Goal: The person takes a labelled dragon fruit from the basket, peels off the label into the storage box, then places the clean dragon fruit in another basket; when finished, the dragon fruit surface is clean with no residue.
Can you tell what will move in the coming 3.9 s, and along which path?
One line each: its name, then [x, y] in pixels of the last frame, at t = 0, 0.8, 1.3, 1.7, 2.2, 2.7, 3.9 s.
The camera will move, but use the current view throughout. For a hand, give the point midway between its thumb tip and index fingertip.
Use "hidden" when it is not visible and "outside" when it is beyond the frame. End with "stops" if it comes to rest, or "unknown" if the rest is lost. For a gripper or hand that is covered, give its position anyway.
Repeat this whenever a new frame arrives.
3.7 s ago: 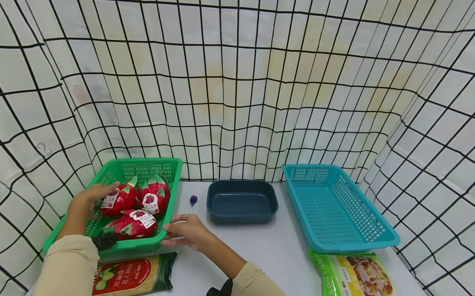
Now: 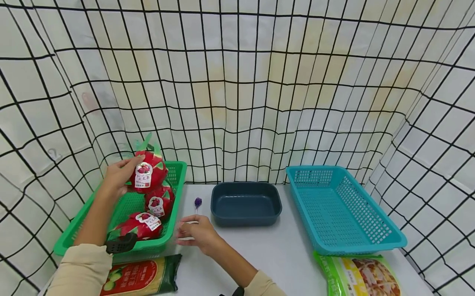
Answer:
red dragon fruit with green tips: [148, 171] [211, 212] [233, 257] [230, 259] [235, 255] [239, 251] [241, 250]
white and red sticker label: [143, 174] [208, 219] [231, 262] [232, 260] [238, 255] [246, 249] [248, 250]
left hand: [133, 158] [190, 194] [209, 235] [204, 245] [212, 243] [218, 242] [220, 239]
right hand: [172, 222] [237, 202] [251, 208] [242, 220] [233, 228] [234, 231] [237, 237]

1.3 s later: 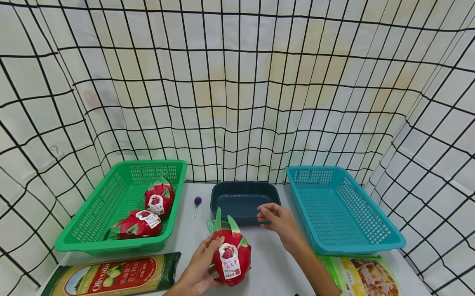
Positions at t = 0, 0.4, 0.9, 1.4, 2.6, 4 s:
red dragon fruit with green tips: [232, 256] [229, 258] [234, 254] [238, 250] stops
white and red sticker label: [230, 261] [231, 259] [237, 254] [245, 248] stops
left hand: [208, 234] [204, 243] [212, 241] [218, 241] [219, 237] [220, 238]
right hand: [251, 207] [242, 219] [232, 227] [233, 229] [237, 236] [237, 237]

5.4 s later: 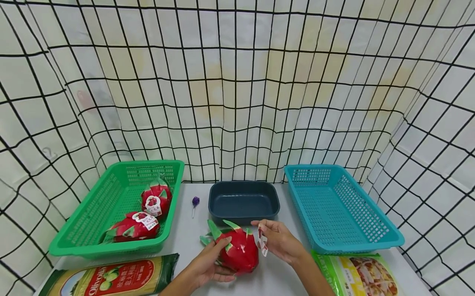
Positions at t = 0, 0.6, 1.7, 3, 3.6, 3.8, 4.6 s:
white and red sticker label: [262, 241] [248, 200] [230, 201] [225, 206] stops
left hand: [218, 239] [218, 240] [215, 245] stops
right hand: [246, 226] [244, 191] [225, 196] [219, 202] [221, 201] [220, 201] [217, 197]

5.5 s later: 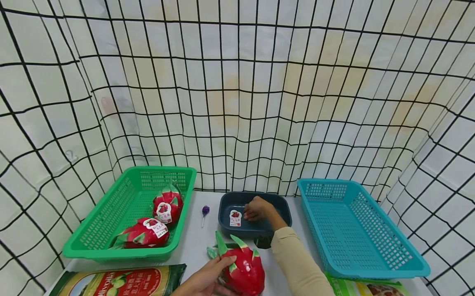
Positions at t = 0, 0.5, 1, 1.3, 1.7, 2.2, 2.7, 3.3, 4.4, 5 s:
red dragon fruit with green tips: [243, 271] [243, 271] [243, 270] [244, 270] [243, 271] [244, 272] [244, 273] [246, 275] [314, 226] [349, 230]
left hand: [223, 260] [223, 260] [224, 262] [222, 263] [223, 260] [225, 259] [225, 258] [228, 260] [299, 215] [341, 216]
right hand: [235, 208] [234, 204] [238, 205] [244, 200] [279, 187] [350, 199] [379, 220] [378, 221] [381, 218] [382, 218]

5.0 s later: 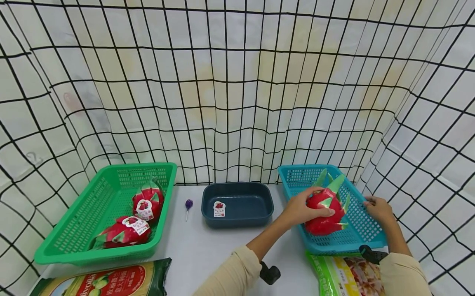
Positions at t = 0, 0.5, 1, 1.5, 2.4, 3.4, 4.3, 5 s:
red dragon fruit with green tips: [324, 212] [328, 222] [328, 227] [327, 229] [329, 230] [326, 230] stops
left hand: [317, 199] [322, 213] [324, 220] [322, 220] [322, 221] [319, 210] [309, 217] [195, 181]
right hand: [356, 199] [355, 199] [356, 199] [356, 199] [356, 199] [355, 199] [339, 181] [237, 194]

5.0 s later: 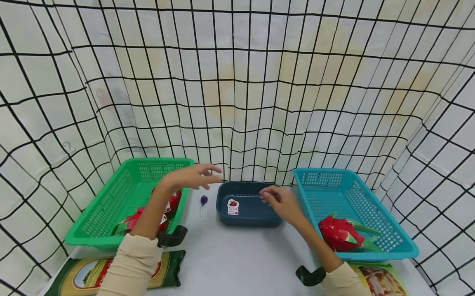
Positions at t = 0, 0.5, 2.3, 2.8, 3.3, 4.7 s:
red dragon fruit with green tips: [138, 222] [138, 222] [147, 222] [146, 222] [144, 222] [140, 208]
left hand: [213, 177] [157, 182] [139, 201] [137, 204] [135, 209] [130, 191]
right hand: [253, 193] [202, 216] [166, 222] stops

